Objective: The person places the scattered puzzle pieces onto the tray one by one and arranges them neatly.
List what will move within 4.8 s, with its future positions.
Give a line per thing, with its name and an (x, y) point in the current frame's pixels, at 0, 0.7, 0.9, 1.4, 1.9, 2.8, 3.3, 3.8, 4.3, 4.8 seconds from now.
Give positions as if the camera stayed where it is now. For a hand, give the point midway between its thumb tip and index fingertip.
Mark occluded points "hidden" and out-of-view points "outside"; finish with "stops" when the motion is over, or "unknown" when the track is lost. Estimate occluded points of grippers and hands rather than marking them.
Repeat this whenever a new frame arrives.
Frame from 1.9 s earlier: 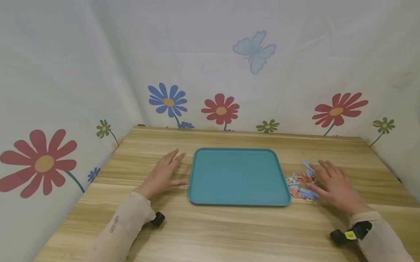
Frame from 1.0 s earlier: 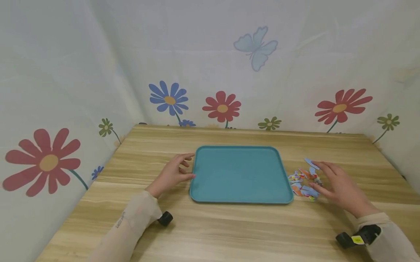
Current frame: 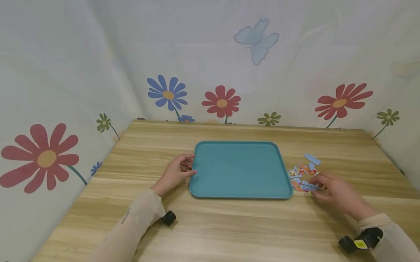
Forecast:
blue puzzle piece with yellow and red pattern: (308, 186) (307, 186) (306, 187) (307, 189) (308, 189) (309, 175) (297, 161) (275, 154) (255, 152) (227, 173)
right hand: (304, 188) (301, 189) (301, 190) (302, 191) (302, 191) (303, 178) (290, 164) (270, 155) (251, 153) (234, 154)

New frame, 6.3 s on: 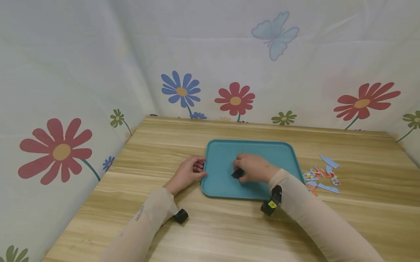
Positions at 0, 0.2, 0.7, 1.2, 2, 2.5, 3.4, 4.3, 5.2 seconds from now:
blue puzzle piece with yellow and red pattern: (238, 173) (238, 173) (238, 167) (237, 157) (233, 161) stops
right hand: (233, 175) (234, 175) (229, 167) (230, 159) (227, 161) (228, 162) (245, 150) (281, 156) (304, 180)

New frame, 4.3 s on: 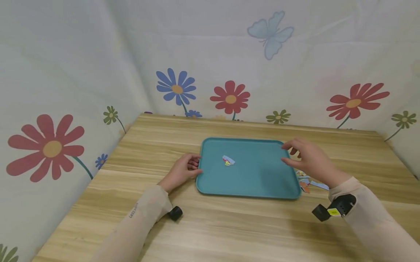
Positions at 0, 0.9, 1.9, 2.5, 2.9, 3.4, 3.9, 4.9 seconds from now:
orange puzzle piece: (304, 187) (304, 187) (304, 186) (305, 187) (305, 185) (304, 175) (296, 164) (266, 155)
right hand: (276, 154) (298, 178) (295, 185) (298, 187) (300, 186) (298, 176) (289, 166) (259, 156)

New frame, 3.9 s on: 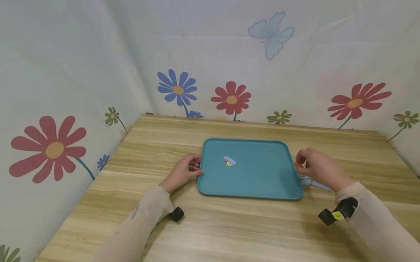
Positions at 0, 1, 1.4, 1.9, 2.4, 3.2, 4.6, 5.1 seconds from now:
orange puzzle piece: (297, 164) (267, 156) (256, 157) (248, 160) (242, 161) stops
right hand: (290, 166) (260, 156) (251, 158) (243, 160) (239, 161) (238, 159) (259, 151) (271, 154)

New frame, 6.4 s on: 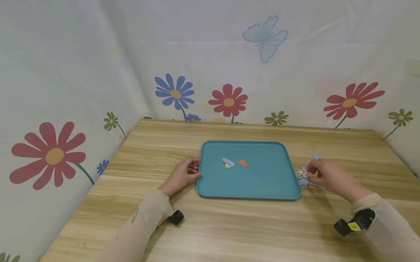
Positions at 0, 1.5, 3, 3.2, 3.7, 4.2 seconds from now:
long light blue puzzle piece: (317, 185) (316, 183) (320, 175) (320, 171) (313, 163) (293, 158)
right hand: (300, 175) (312, 185) (314, 177) (314, 174) (307, 165) (287, 159)

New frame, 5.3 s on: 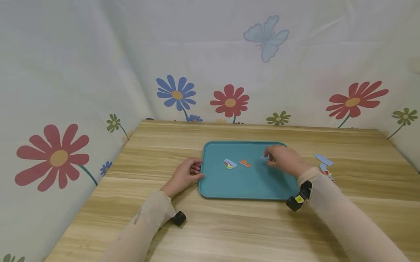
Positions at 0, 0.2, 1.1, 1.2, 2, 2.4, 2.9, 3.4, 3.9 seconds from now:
long light blue puzzle piece: (266, 159) (261, 160) (255, 162) (255, 162) (256, 163) stops
right hand: (261, 160) (257, 160) (251, 162) (251, 162) (252, 160) (255, 158) (261, 155) (271, 155) (281, 160)

